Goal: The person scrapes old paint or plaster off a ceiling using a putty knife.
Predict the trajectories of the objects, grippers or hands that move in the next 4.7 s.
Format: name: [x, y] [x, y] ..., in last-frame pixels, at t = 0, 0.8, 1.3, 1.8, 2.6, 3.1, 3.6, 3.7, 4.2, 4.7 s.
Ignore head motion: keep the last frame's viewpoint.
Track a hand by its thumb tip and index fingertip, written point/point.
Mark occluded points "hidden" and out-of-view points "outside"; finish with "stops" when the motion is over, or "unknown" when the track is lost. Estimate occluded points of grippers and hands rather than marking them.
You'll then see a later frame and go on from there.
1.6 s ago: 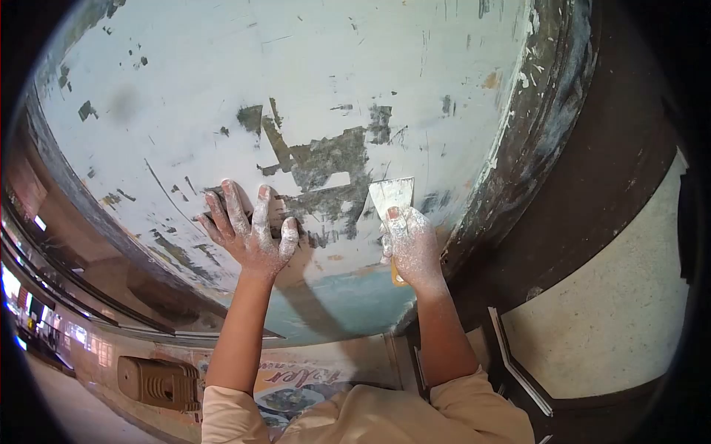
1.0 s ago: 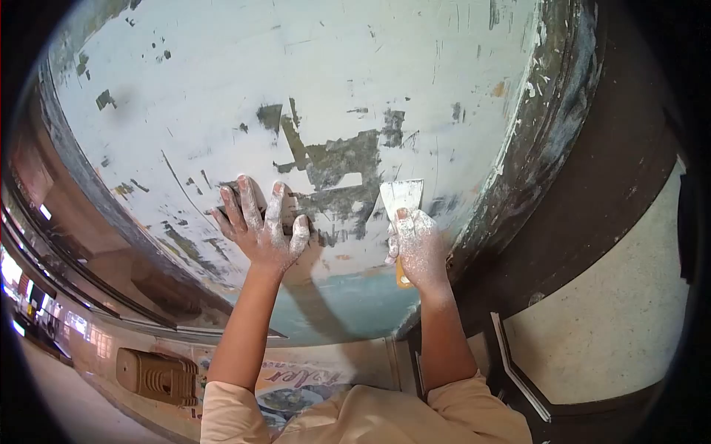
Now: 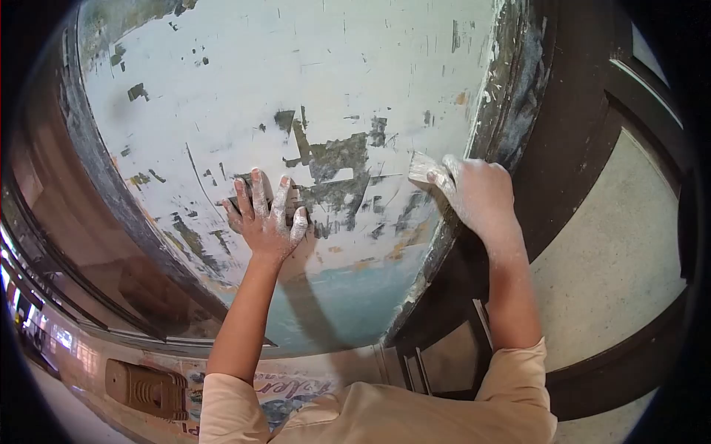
putty knife with yellow handle: [441, 176] [443, 169] [441, 169] [438, 170] [409, 123] [400, 121] [392, 122] [395, 113] [415, 101] [392, 254]
right hand: [437, 172]/[455, 175] [432, 166]/[449, 167] [430, 166]/[447, 167] [431, 168]/[444, 168] [411, 120]/[408, 109] [395, 129]/[398, 123] [397, 132]/[401, 134] [396, 119]/[400, 122] [410, 106]/[419, 87] [392, 253]/[388, 261]

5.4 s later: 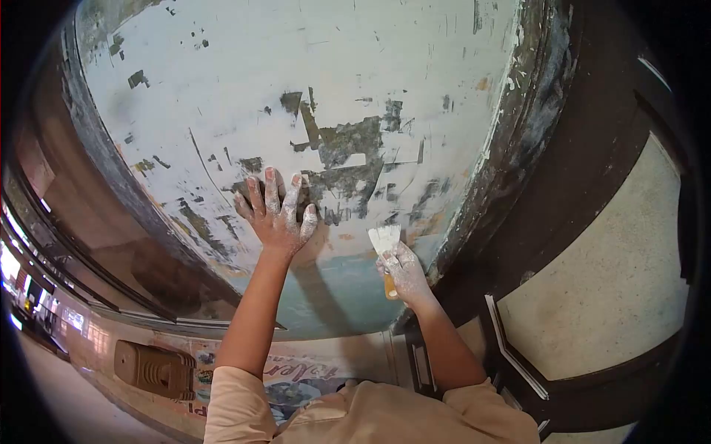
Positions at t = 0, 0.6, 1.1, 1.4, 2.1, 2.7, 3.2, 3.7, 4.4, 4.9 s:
putty knife with yellow handle: [388, 256] [374, 255] [410, 203] [401, 205] [375, 229] [330, 219] [314, 205] [308, 198] [313, 245] [295, 234]
left hand: [307, 206]/[294, 177] [366, 236]/[357, 237] [283, 177]/[266, 145] [269, 169]/[257, 133] [269, 172]/[256, 135] [217, 193]/[210, 161] unknown
right hand: [386, 253]/[380, 252] [377, 273]/[368, 276] [414, 226]/[405, 228] [404, 227]/[394, 230] [380, 243]/[373, 248] [325, 247]/[330, 246] [304, 233]/[302, 234] [301, 239]/[303, 226] [307, 259]/[307, 256] [296, 258]/[299, 250]

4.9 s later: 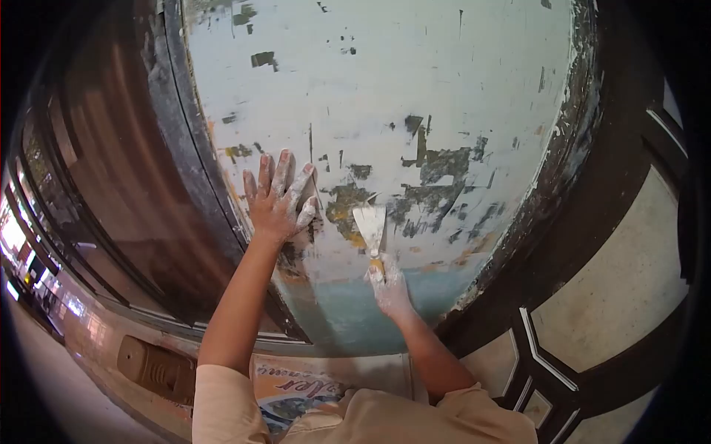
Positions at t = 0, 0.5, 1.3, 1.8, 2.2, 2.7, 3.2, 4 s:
putty knife with yellow handle: [373, 242] [430, 160] [436, 82] [429, 74] [428, 86] [435, 82] [391, 175] [387, 231]
left hand: [308, 196]/[306, 168] [329, 127]/[337, 82] [349, 67]/[356, 20] unknown
right hand: [374, 264]/[375, 257] [428, 189]/[435, 163] [435, 103]/[441, 79] [425, 90]/[433, 50] [417, 101]/[428, 64] [419, 87]/[439, 47] [384, 180]/[393, 150] [380, 242]/[386, 218]

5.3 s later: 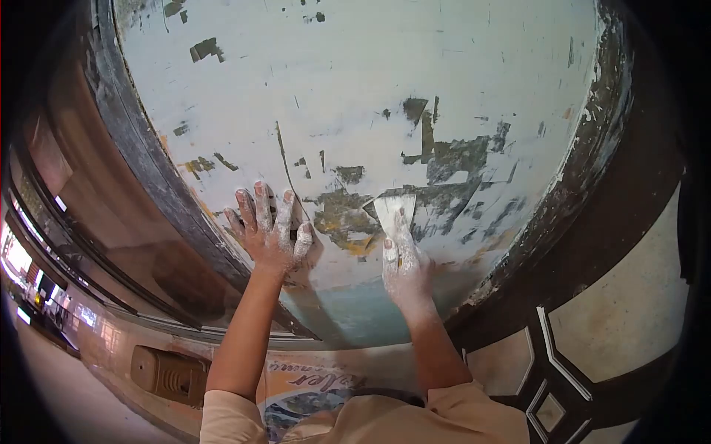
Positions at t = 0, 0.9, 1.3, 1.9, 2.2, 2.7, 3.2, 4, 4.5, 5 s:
putty knife with yellow handle: [399, 234] [412, 229] [408, 232] [409, 227] [410, 225] [408, 224] [407, 222] [462, 210] [474, 180] [466, 177]
right hand: [390, 241]/[398, 208] [403, 239]/[410, 205] [400, 239]/[407, 205] [400, 235]/[408, 201] [401, 235]/[410, 201] [396, 234]/[406, 199] [399, 233]/[408, 198] [465, 224]/[460, 190] [475, 182]/[491, 175] [469, 175]/[475, 169]

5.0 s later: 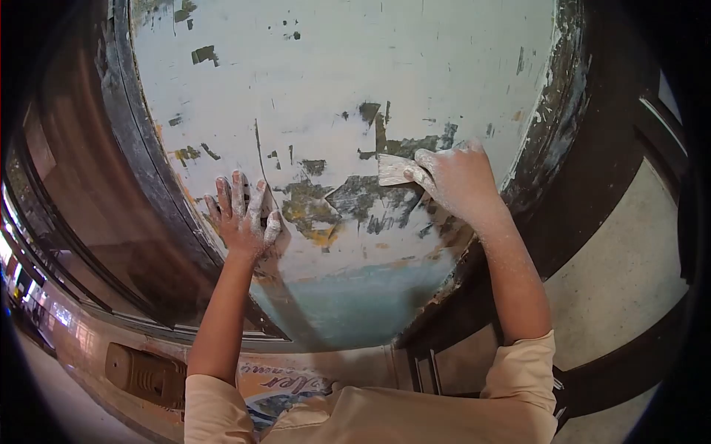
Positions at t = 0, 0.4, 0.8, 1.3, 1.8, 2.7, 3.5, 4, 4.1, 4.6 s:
putty knife with yellow handle: [418, 172] [422, 171] [420, 172] [425, 144] [416, 132] [403, 120] [441, 131] [426, 152] stops
right hand: [419, 170]/[426, 165] [418, 172]/[433, 166] [416, 171]/[429, 168] [433, 134]/[433, 124] [421, 131]/[423, 115] [408, 116]/[412, 120] [442, 134]/[453, 124] [427, 153]/[444, 153] [424, 153]/[443, 152] [419, 152]/[439, 147]

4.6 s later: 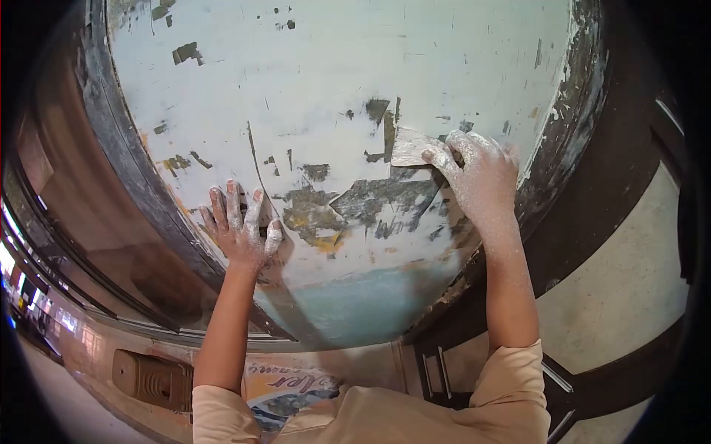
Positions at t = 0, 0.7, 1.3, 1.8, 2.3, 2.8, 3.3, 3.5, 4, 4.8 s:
putty knife with yellow handle: [433, 151] [429, 149] [386, 256] [377, 223] [398, 245] [375, 229] [362, 242] [340, 281] [314, 274] [300, 286]
left hand: [272, 218]/[258, 190] [272, 217]/[256, 187] [276, 148]/[269, 97] [275, 109]/[272, 55] [275, 112]/[270, 58] [295, 237]/[284, 208] [293, 253]/[284, 231] [293, 255]/[283, 233] [255, 246]/[250, 222] [258, 257]/[252, 234]
right hand: [433, 153]/[453, 147] [426, 152]/[452, 151] [388, 258]/[383, 261] [374, 225]/[365, 241] [392, 263]/[382, 257] [377, 254]/[369, 257] [358, 265]/[348, 276] [338, 289]/[333, 299] [310, 283]/[308, 296] [296, 293]/[296, 299]

